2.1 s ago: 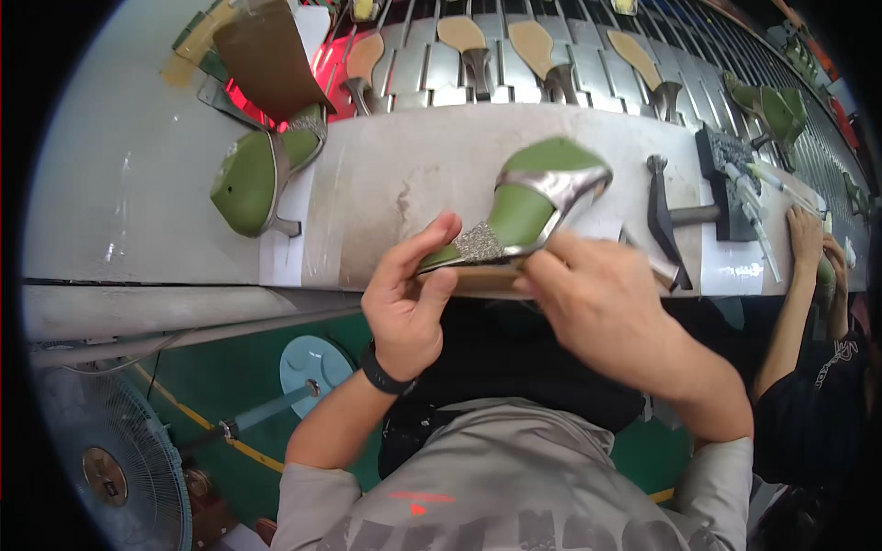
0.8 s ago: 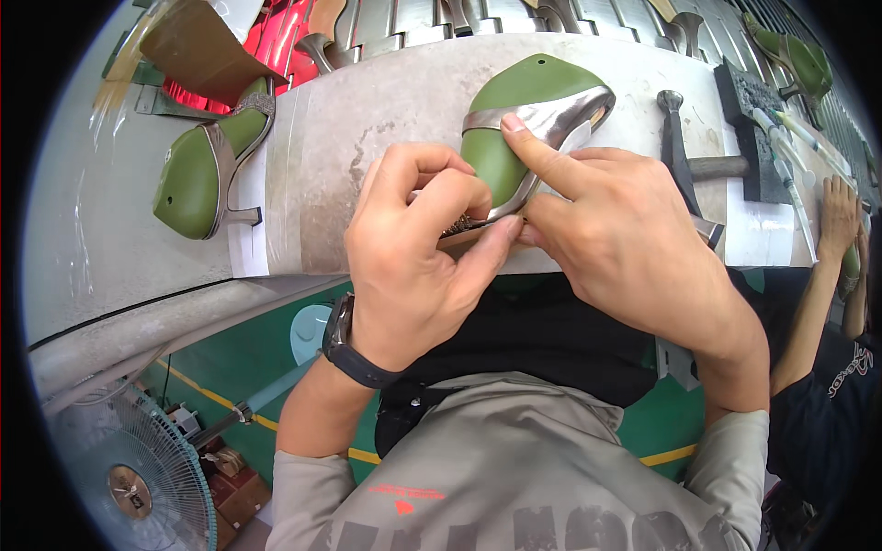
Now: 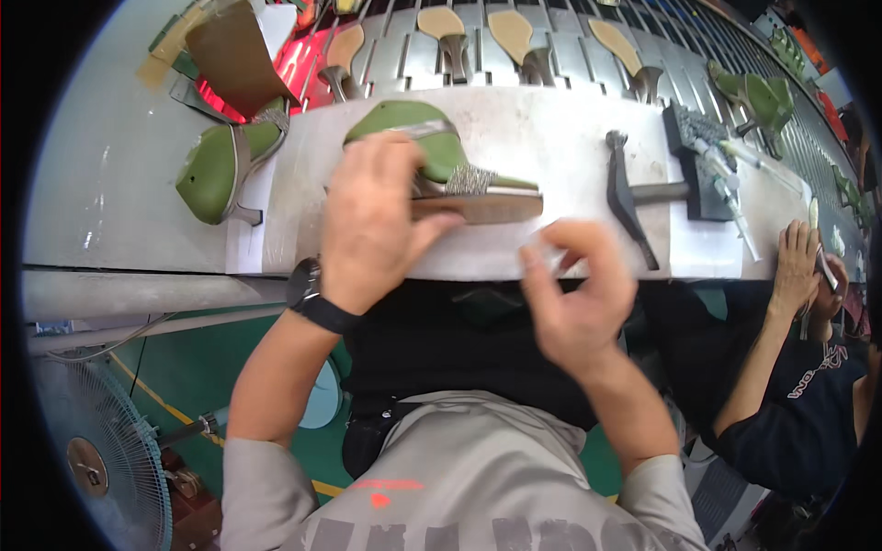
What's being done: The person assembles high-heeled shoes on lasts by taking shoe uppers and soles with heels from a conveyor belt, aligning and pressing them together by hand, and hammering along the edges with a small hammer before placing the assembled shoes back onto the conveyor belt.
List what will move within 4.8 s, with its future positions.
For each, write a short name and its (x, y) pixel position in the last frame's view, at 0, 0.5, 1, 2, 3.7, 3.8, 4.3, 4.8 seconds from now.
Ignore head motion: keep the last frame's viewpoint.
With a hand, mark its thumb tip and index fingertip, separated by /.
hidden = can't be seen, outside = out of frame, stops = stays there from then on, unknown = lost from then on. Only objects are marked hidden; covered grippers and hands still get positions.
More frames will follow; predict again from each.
green shoe last with silver upper: (427, 149) (424, 155) (411, 132) (406, 135) (445, 196) (464, 173) (462, 184) (435, 195)
tan sole with silver high heel: (438, 209) (448, 217) (461, 208) (465, 209) (481, 180) (513, 149) (505, 149) (477, 176)
left hand: (439, 201)/(428, 154) (430, 221)/(419, 205) (438, 213)/(422, 195) (440, 213)/(426, 198) (426, 126)/(416, 73) (458, 85)/(448, 65) (456, 95)/(446, 75) (463, 126)/(460, 88)
right hand: (527, 255)/(545, 217) (486, 206)/(482, 155) (486, 205)/(462, 164) (480, 195)/(477, 155) (513, 177)/(500, 174) (512, 217)/(528, 163) (498, 212)/(516, 158) (460, 223)/(482, 161)

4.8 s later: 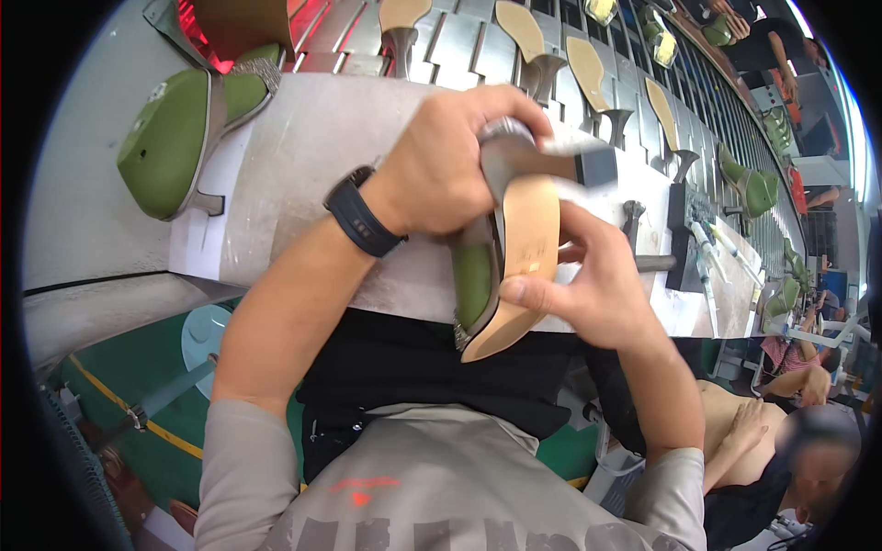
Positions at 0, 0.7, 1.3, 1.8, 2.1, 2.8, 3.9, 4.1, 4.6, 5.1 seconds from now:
green shoe last with silver upper: (475, 241) (473, 258) (446, 259) (502, 255) (501, 253) (504, 257) (504, 249) (496, 255) (490, 258) (477, 248)
tan sole with silver high heel: (529, 234) (507, 281) (479, 273) (553, 254) (553, 254) (559, 263) (558, 249) (524, 234) (487, 295) (479, 333)
left hand: (530, 175)/(540, 132) (520, 106)/(545, 188) (500, 124)/(516, 150) (562, 118)/(558, 149) (577, 125)/(557, 160) (588, 137)/(557, 154) (565, 116)/(542, 139) (482, 198)/(441, 149) (479, 320)/(486, 246) (480, 319)/(484, 283)
right hand: (503, 283)/(525, 210) (529, 273)/(537, 228) (551, 184)/(543, 175) (566, 188)/(598, 217) (556, 178)/(598, 194) (534, 207)/(539, 193) (523, 198)/(525, 172) (529, 211)/(554, 163) (487, 298)/(512, 277) (513, 304)/(524, 290)

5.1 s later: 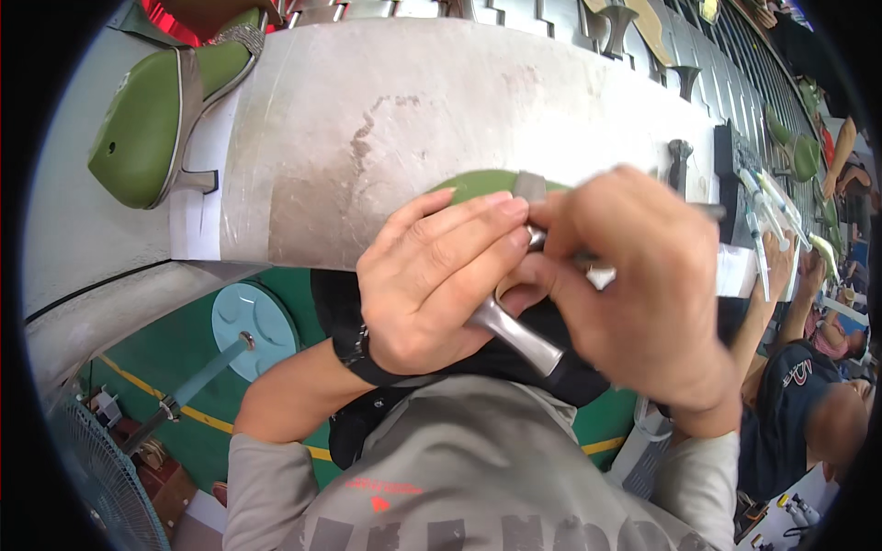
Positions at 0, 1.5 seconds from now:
green shoe last with silver upper: (510, 189) (558, 168)
tan sole with silver high heel: (517, 292) (560, 215)
left hand: (517, 274)/(521, 230) (534, 231)/(543, 162)
right hand: (556, 255)/(571, 239) (591, 216)/(606, 117)

